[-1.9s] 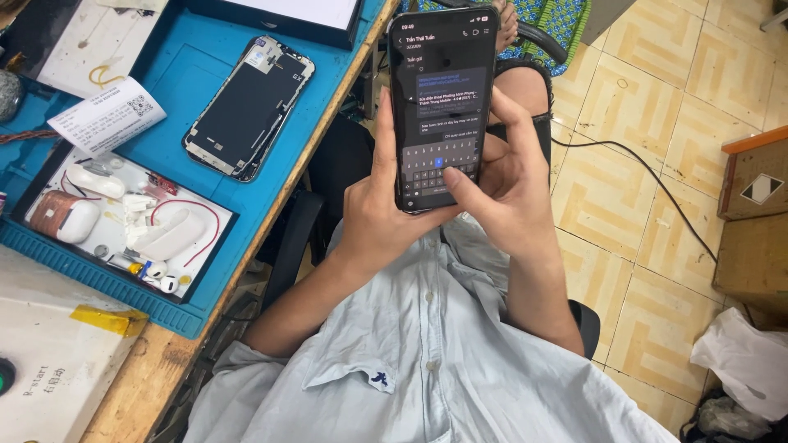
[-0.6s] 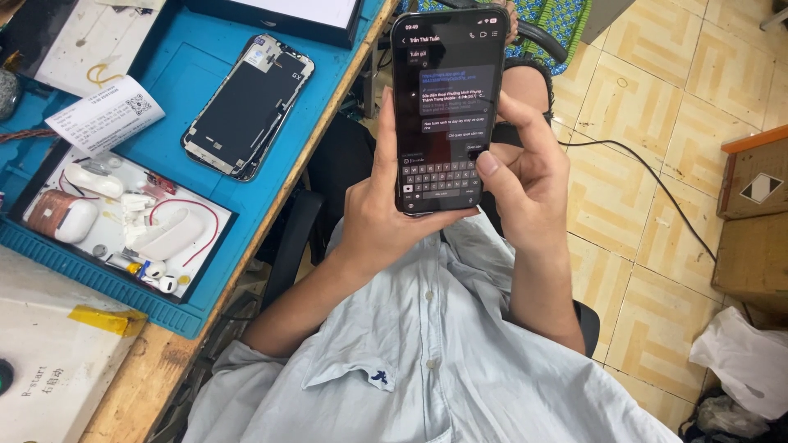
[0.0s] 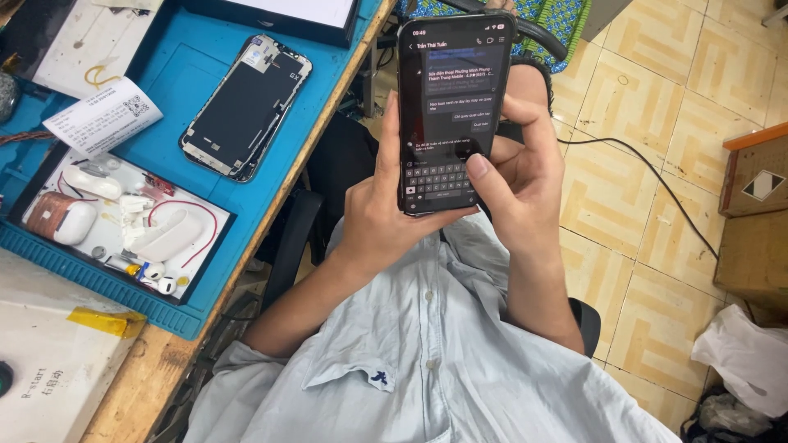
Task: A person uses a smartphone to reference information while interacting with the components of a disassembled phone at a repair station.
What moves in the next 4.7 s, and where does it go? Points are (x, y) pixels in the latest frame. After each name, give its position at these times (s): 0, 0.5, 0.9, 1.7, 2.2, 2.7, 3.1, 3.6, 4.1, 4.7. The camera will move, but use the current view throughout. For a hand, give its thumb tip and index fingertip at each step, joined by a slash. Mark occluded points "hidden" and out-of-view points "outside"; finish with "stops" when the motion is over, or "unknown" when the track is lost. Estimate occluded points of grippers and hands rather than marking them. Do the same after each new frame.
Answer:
right hand: (471, 157)/(491, 106) (491, 150)/(497, 102) (490, 150)/(495, 101) (487, 151)/(494, 99) (465, 165)/(489, 96) (489, 153)/(494, 101) (488, 155)/(496, 99) stops

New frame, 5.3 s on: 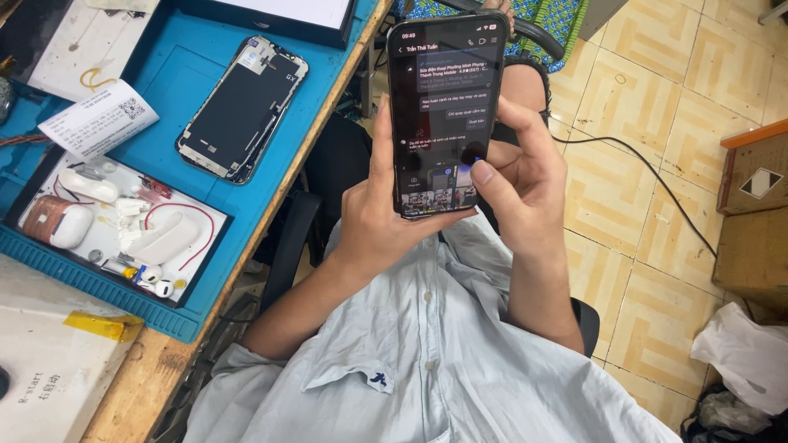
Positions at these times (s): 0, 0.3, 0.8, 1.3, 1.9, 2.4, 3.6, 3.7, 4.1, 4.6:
black smartphone: (443, 117) (444, 117) (445, 115) (452, 121) (452, 120) (444, 115) (476, 84) (493, 66) outside outside
left hand: (472, 210)/(379, 111) (473, 208)/(381, 113) (471, 213)/(380, 110) (473, 217)/(387, 113) (475, 213)/(388, 115) (466, 211)/(379, 110) (468, 187)/(369, 95) (464, 193)/(376, 108) (435, 227)/(425, 201) (391, 238)/(387, 252)
right hand: (476, 163)/(487, 100) (455, 166)/(485, 105) (487, 154)/(490, 100) (489, 151)/(502, 122) (502, 150)/(500, 116) (457, 205)/(485, 101) (519, 76)/(437, 79) (533, 47)/(452, 51) outside outside

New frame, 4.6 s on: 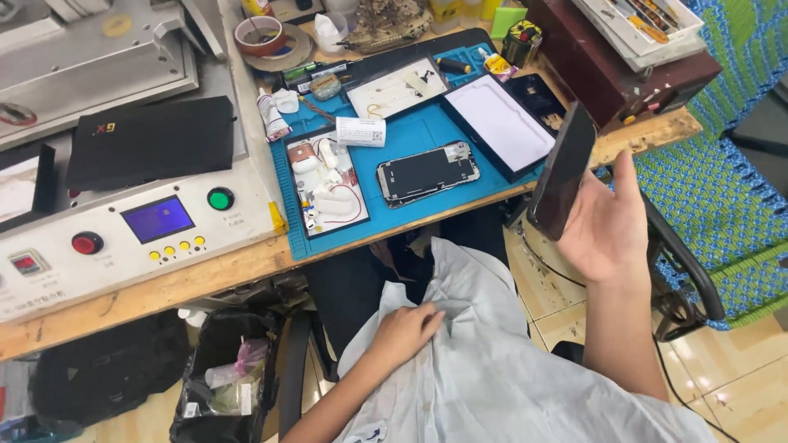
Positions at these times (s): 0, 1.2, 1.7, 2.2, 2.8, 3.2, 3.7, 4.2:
black smartphone: (563, 171) hidden hidden (465, 36) (414, 6) (397, 17) (394, 33) (399, 40)

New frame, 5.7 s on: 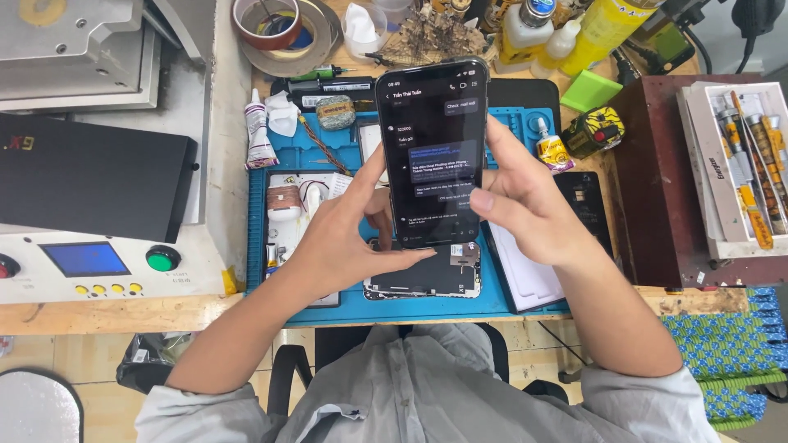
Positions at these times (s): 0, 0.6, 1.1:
right hand: (470, 193)/(459, 108) (442, 236)/(452, 106) (439, 243)/(465, 100)

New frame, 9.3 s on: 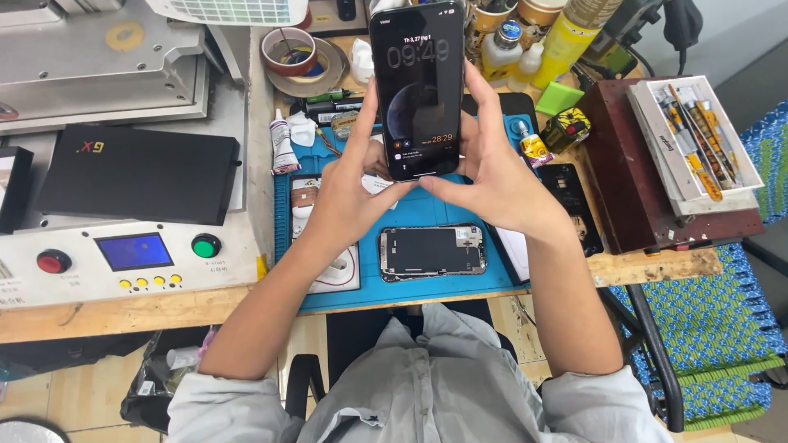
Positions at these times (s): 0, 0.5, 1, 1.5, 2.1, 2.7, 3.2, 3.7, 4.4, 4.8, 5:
left hand: (418, 182)/(367, 87) (418, 182)/(363, 87) (420, 182)/(365, 87) (419, 182)/(360, 83) (423, 180)/(374, 85) (426, 186)/(378, 91) (427, 187)/(378, 93) stops
right hand: (419, 178)/(461, 62) (420, 175)/(461, 61) (426, 158)/(456, 57) (428, 148)/(444, 54) (455, 158)/(451, 63) (449, 171)/(455, 69) (442, 177)/(460, 70) (436, 176)/(459, 72) stops

